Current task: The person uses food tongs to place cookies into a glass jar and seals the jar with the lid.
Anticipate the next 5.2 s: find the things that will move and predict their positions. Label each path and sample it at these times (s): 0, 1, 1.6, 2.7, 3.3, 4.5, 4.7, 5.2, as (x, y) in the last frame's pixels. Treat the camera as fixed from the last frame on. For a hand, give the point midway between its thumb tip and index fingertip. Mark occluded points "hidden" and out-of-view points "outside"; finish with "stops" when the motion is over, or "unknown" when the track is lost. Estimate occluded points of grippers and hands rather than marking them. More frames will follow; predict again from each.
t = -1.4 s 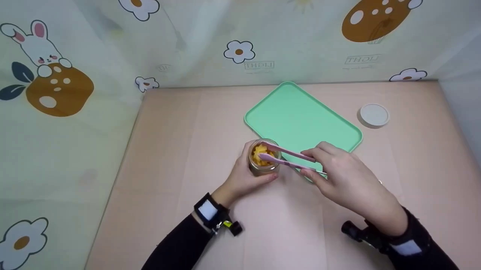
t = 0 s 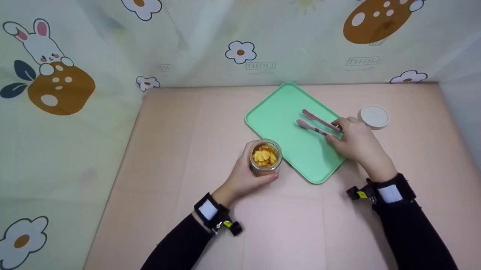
white round jar lid: (374, 116) (374, 116) (373, 117) (376, 115) (320, 130) (277, 163) (273, 162) (272, 164)
glass jar of cookies: (265, 158) (265, 158) (265, 158) (265, 158) (265, 158) (266, 168) stops
left hand: (269, 161) (269, 161) (269, 160) (269, 160) (269, 160) (272, 169) stops
right hand: (328, 134) (350, 121) (367, 114) (370, 114) (313, 132) (269, 168) (266, 166) (263, 170)

